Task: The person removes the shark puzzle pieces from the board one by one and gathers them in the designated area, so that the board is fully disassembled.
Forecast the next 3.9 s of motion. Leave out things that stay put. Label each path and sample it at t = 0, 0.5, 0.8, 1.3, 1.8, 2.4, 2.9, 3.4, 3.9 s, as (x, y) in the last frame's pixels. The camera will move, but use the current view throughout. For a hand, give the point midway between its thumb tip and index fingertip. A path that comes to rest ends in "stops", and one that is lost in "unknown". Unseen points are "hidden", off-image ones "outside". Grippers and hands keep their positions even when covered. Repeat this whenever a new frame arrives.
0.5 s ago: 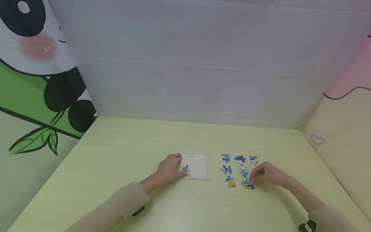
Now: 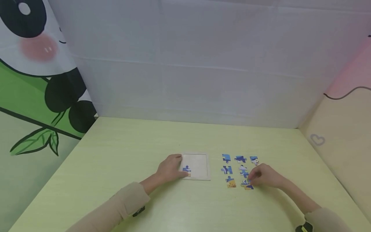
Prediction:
right hand: (243, 181) (243, 180) (233, 172) (199, 165) (184, 167) (183, 167) (184, 168) (185, 166) unknown

